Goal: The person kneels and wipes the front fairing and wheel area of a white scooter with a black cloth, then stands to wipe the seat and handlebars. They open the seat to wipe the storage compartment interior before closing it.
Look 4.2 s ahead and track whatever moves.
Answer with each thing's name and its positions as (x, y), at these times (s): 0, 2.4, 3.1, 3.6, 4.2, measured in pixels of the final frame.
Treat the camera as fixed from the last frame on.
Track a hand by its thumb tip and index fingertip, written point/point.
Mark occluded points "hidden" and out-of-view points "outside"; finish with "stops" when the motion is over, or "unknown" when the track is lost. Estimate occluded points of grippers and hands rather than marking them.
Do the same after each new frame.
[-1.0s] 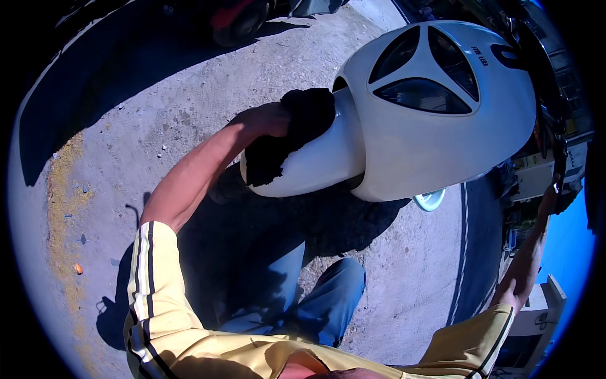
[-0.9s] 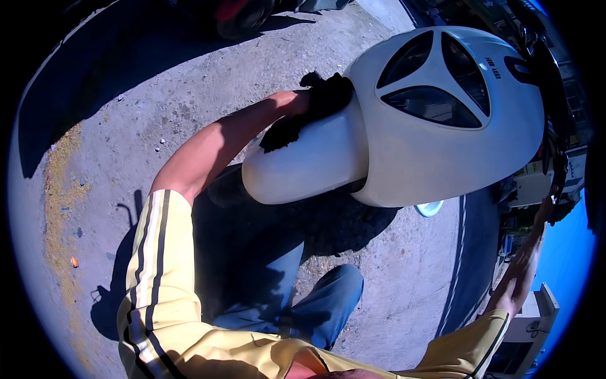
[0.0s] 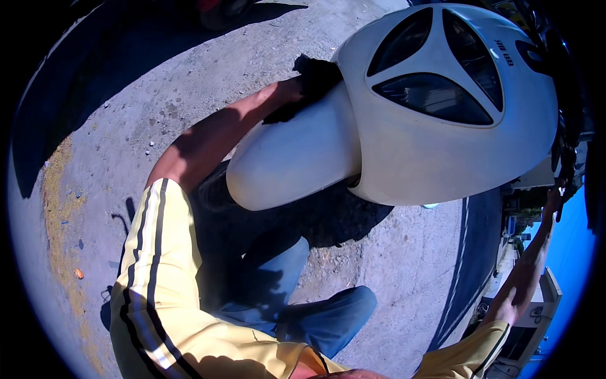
black cloth: (312, 83) (317, 142) (323, 145) (325, 139) (312, 118)
left hand: (298, 96)/(296, 90) (314, 146)/(329, 106) (327, 141)/(319, 125) (336, 143)/(331, 129) (319, 120)/(307, 107)
right hand: (511, 289)/(520, 291) (548, 210)/(543, 208) (538, 224)/(536, 220) (535, 227)/(535, 222) (534, 228)/(535, 223)

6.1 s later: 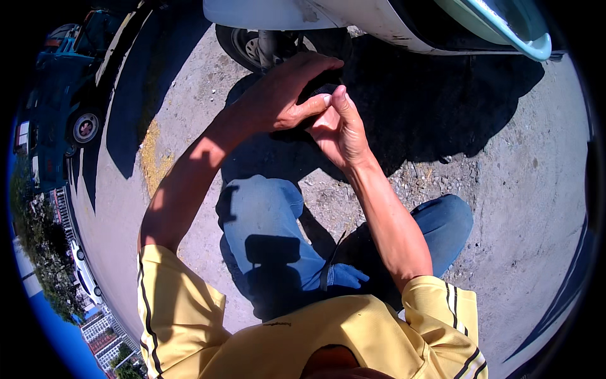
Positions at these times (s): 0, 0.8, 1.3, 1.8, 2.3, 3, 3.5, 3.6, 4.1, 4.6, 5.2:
black cloth: (320, 87) (340, 64) (321, 6) outside (317, 18) (320, 20) (309, 21) outside (318, 16) (354, 39) (356, 33)
left hand: (321, 98)/(334, 65) (293, 26)/outside (283, 26)/outside (263, 15)/outside (260, 9)/outside (257, 7)/outside (251, 6)/outside (256, 7)/outside (264, 2)/outside stops
right hand: (338, 87)/(314, 80) (322, 60)/(318, 56) outside/(296, 9) outside/(304, 1) (275, 12)/(306, 11) (278, 31)/(299, 16) (265, 34)/(284, 14) (265, 22)/(286, 6) (274, 32)/(290, 21) (329, 30)/(341, 21) (332, 20)/(331, 39)

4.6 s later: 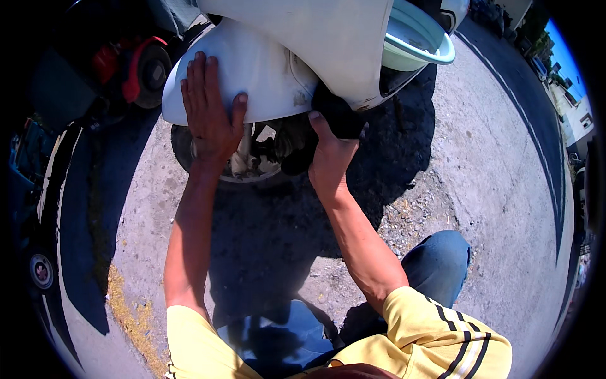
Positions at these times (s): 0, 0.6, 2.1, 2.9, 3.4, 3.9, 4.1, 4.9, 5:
black cloth: (336, 114) (329, 108) (329, 109) (291, 95) (303, 122) (308, 125) (292, 94) (296, 120) (310, 128)
left hand: (243, 93)/(213, 58) (242, 90)/(214, 56) (246, 92)/(214, 57) (240, 92)/(212, 58) (238, 94)/(210, 60) (233, 93)/(209, 60) stops
right hand: (312, 112)/(320, 100) (303, 103)/(308, 121) (304, 101)/(300, 112) (259, 120)/(269, 99) (263, 138)/(283, 107) (270, 142)/(289, 106) (256, 121)/(271, 97) (260, 146)/(278, 113) (270, 151)/(287, 120)

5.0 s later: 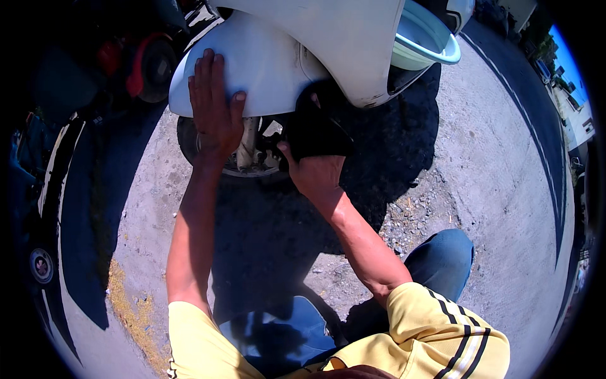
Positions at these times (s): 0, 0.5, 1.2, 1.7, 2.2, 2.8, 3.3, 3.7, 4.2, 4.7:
black cloth: (317, 123) (350, 136) (297, 84) (301, 81) (289, 62) (293, 71) (241, 60) (289, 55) (297, 72) (225, 41)
left hand: (240, 90)/(218, 56) (324, 169)/(318, 123) (288, 63)/(286, 48) (247, 87)/(237, 55) (243, 94)/(228, 57) (212, 91)/(215, 64) (169, 95)/(173, 71) (189, 94)/(180, 67) (255, 105)/(247, 69) (204, 49)/(204, 43)
right hand: (277, 145)/(294, 115) (383, 148)/(368, 125) (276, 133)/(286, 98) (280, 106)/(304, 69) (259, 91)/(303, 50) (258, 108)/(279, 66) (229, 95)/(223, 65) (279, 100)/(282, 65) (294, 84)/(307, 52) (248, 105)/(206, 72)

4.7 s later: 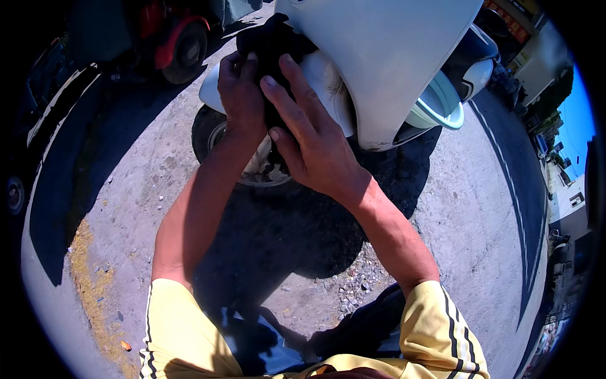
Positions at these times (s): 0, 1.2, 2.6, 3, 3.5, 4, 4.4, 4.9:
black cloth: (273, 52) (315, 131) (350, 133) (382, 74) (350, 116) (347, 144) (333, 141) (333, 138)
left hand: (254, 52)/(253, 46) (350, 128)/(318, 123) (362, 149)/(364, 141) (363, 81)/(384, 81) (339, 124)/(339, 113) (357, 155)/(365, 148) (327, 147)/(345, 141) (319, 141)/(334, 129)
right hand: (286, 117)/(269, 77) (440, 113)/(437, 101) (435, 119)/(423, 116) (429, 117)/(419, 116) (441, 125)/(430, 118) (442, 121)/(434, 116) (431, 123)/(422, 117) (424, 117)/(414, 113)

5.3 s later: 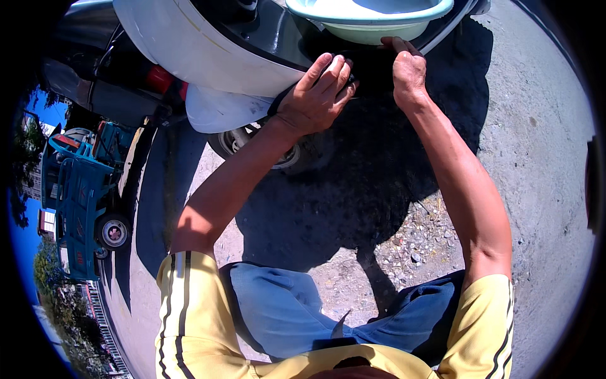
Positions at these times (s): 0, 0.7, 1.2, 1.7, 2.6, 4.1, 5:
black cloth: (317, 93) (243, 109) (226, 96) (223, 112) (226, 98) (222, 94) (223, 94)
left hand: (343, 91)/(349, 77) (233, 119)/(235, 105) (216, 105)/(217, 91) (221, 121)/(211, 104) (236, 100)/(204, 90) (229, 97)/(199, 88) (231, 98)/(201, 90)
right hand: (397, 38)/(384, 39) (364, 55)/(356, 58) (302, 106)/(295, 112) (274, 100)/(273, 93) (265, 107)/(272, 94) (266, 106)/(278, 93) (269, 105)/(278, 98)

